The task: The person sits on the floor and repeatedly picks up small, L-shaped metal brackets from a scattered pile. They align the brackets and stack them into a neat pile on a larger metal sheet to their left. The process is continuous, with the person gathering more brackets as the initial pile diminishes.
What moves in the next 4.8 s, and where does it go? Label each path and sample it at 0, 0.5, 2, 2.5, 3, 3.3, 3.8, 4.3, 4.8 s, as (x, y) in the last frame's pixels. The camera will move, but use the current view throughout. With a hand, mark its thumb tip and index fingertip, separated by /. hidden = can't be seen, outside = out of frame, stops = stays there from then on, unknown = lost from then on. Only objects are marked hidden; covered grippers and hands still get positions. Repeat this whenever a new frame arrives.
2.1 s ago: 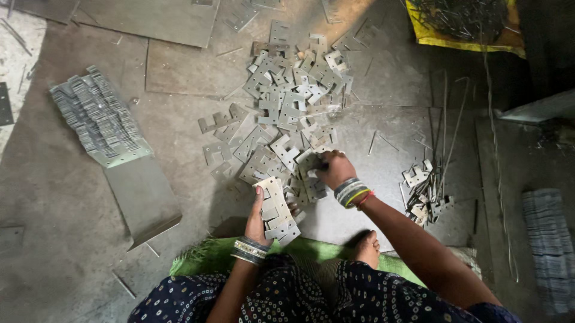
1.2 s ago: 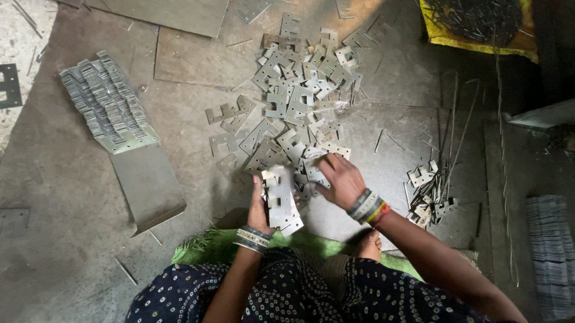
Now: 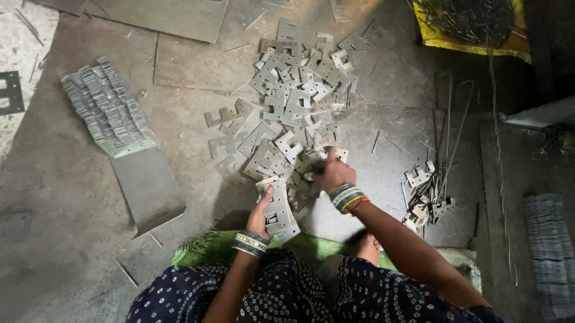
E-shaped metal plate: (314, 163) (315, 177) hidden hidden hidden hidden hidden hidden hidden
E-shaped metal plate: hidden hidden (322, 173) (286, 191) hidden hidden hidden hidden hidden
right hand: (314, 177)/(330, 150) (324, 175)/(326, 161) (340, 170)/(333, 159) (316, 181)/(308, 172) (321, 177)/(326, 159) (324, 176)/(329, 160) (331, 180)/(336, 166) (345, 173)/(341, 166) (324, 168)/(326, 151)

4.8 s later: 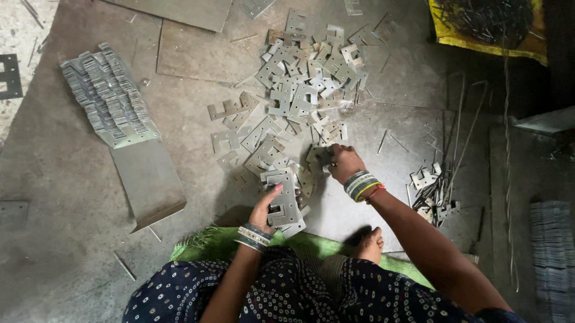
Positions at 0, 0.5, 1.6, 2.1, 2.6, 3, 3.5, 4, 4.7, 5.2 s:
E-shaped metal plate: hidden hidden hidden hidden (318, 139) (332, 149) (324, 163) (278, 192) hidden hidden
E-shaped metal plate: hidden hidden hidden hidden hidden hidden hidden hidden (342, 159) (318, 175)
left hand: (277, 187)/(287, 186) (268, 185)/(283, 184) (285, 190)/(290, 187) (269, 190)/(283, 186) (269, 188)/(282, 187) (269, 188)/(282, 187) (263, 180)/(280, 180) (263, 183)/(280, 183) (275, 186)/(290, 187) (273, 182)/(284, 184)
right hand: (330, 168)/(333, 151) (332, 166)/(333, 159) (345, 170)/(338, 163) (325, 162)/(326, 150) (344, 162)/(345, 145) (337, 153)/(331, 136) (326, 166)/(324, 160) (348, 152)/(344, 139) (363, 174)/(353, 157) (347, 170)/(345, 164)

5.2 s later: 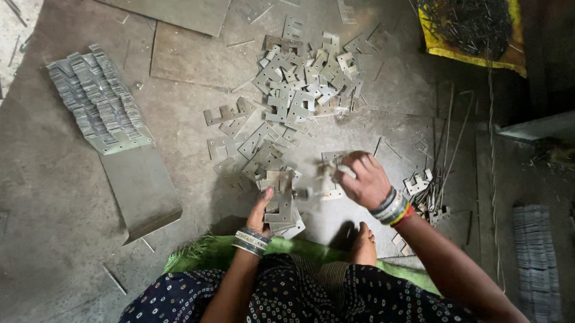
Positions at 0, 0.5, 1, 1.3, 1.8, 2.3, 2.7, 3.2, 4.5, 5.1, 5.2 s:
first bundle of E-shaped metal plates: (281, 205) (281, 204) (281, 206) (277, 201) (253, 193) (152, 148) (183, 168) (146, 163) (138, 149) (143, 146) (144, 145)
E-shaped metal plate: (314, 181) (275, 189) hidden hidden hidden hidden hidden hidden hidden hidden hidden
E-shaped metal plate: (327, 192) (327, 192) (321, 191) (329, 176) hidden hidden hidden hidden hidden hidden hidden
left hand: (269, 189)/(280, 190) (262, 191)/(282, 189) (259, 192)/(278, 190) (255, 190)/(277, 188) (236, 188)/(249, 188) (141, 184)/(118, 135) (163, 210)/(162, 174) (59, 166)/(70, 152) (19, 132)/(38, 108) (35, 135)/(57, 115) (41, 135)/(60, 116)
right hand: (343, 176)/(341, 170) (346, 166)/(344, 156) (325, 196)/(321, 182) (335, 180)/(331, 168) (264, 212)/(249, 199) (156, 177)/(151, 122) (164, 200)/(158, 150) (157, 177)/(146, 134) (136, 160)/(133, 110) (141, 158)/(145, 108) (142, 155)/(144, 107)

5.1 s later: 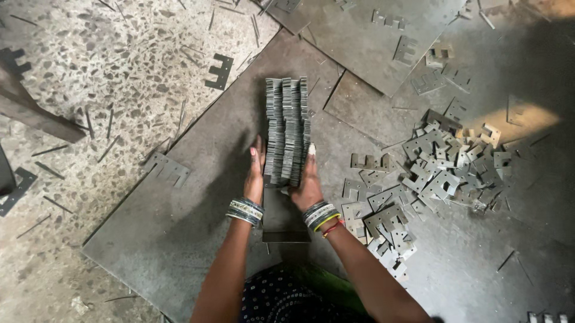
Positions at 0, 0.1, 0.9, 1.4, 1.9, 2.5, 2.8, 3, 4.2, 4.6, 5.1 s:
second bundle of E-shaped metal plates: hidden hidden hidden hidden hidden hidden hidden hidden (404, 282) (417, 290) (428, 291)
E-shaped metal plate: hidden hidden hidden hidden hidden hidden hidden hidden (470, 266) (466, 264) (459, 277)
left hand: (251, 148)/(259, 136) (253, 149)/(259, 137) (254, 112)/(260, 113) (339, 225)/(334, 200) (375, 268)/(367, 246) (414, 285)/(403, 268) (417, 299)/(409, 282) (427, 287)/(432, 277) (417, 287)/(392, 265) (428, 292)/(423, 276) (436, 280)/(432, 276)
right hand: (287, 186)/(313, 151) (290, 185)/(313, 150) (298, 144)/(315, 119) (425, 257)/(423, 234) (384, 268)/(381, 238) (453, 311)/(452, 292) outside/(440, 307) outside/(454, 313) (496, 279)/(476, 254) (488, 281)/(480, 255) (491, 292)/(485, 278)

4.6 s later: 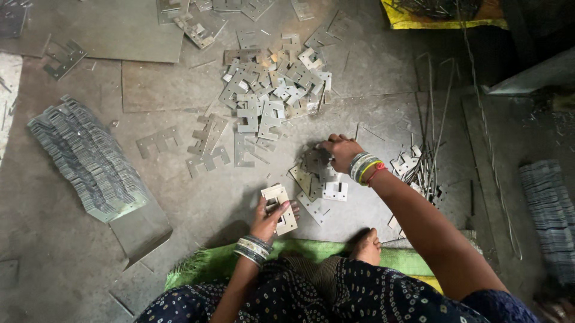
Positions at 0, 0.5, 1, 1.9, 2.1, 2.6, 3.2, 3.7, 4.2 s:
E-shaped metal plate: (315, 160) (310, 175) (283, 201) hidden hidden hidden hidden hidden hidden
E-shaped metal plate: (334, 189) (334, 189) (334, 189) (336, 188) (355, 172) (399, 167) stops
E-shaped metal plate: hidden hidden hidden hidden hidden hidden (319, 157) (287, 194) (281, 199)
left hand: (286, 205)/(282, 193) (283, 193)/(286, 189) (280, 193)/(286, 189) (265, 185)/(284, 185) (256, 186)/(282, 180) (260, 189)/(275, 179) (263, 188)/(279, 179) (258, 184)/(290, 189) (271, 187)/(284, 182)
right hand: (335, 163)/(321, 146) (333, 173)/(329, 163) (339, 165)/(342, 159) (334, 174)/(327, 166) (374, 163)/(371, 156) (329, 173)/(326, 159) (329, 165)/(333, 149) (323, 194)/(322, 179) (341, 178)/(340, 172)

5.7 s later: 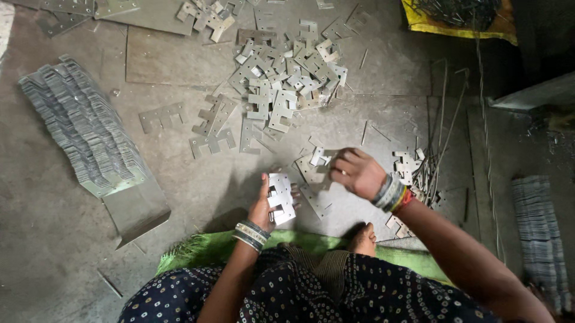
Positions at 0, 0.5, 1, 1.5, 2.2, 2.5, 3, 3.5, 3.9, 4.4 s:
second bundle of E-shaped metal plates: (280, 198) (278, 201) (272, 202) (275, 207) (263, 204) (262, 206) (258, 206) (258, 203) (277, 212) (285, 186)
E-shaped metal plate: hidden (322, 160) (306, 164) (276, 206) hidden hidden hidden hidden hidden hidden
E-shaped metal plate: (315, 199) (315, 199) (315, 199) (315, 199) (315, 199) (314, 190) (324, 157) (337, 166) hidden hidden
left hand: (261, 176)/(282, 176) (256, 180)/(280, 179) (262, 182)/(273, 177) (253, 181)/(278, 180) (227, 184)/(257, 179) (223, 186)/(261, 176) (222, 187)/(256, 171) (249, 175)/(258, 175) (264, 176)/(254, 170) (244, 168)/(268, 163)
right hand: (338, 171)/(332, 169) (330, 166)/(329, 153) (313, 175)/(319, 162) (301, 158)/(310, 145) (303, 176)/(306, 162) (316, 203)/(325, 186) (325, 154)/(327, 149) (344, 170)/(344, 164) (303, 210)/(290, 177) (299, 194)/(298, 175)

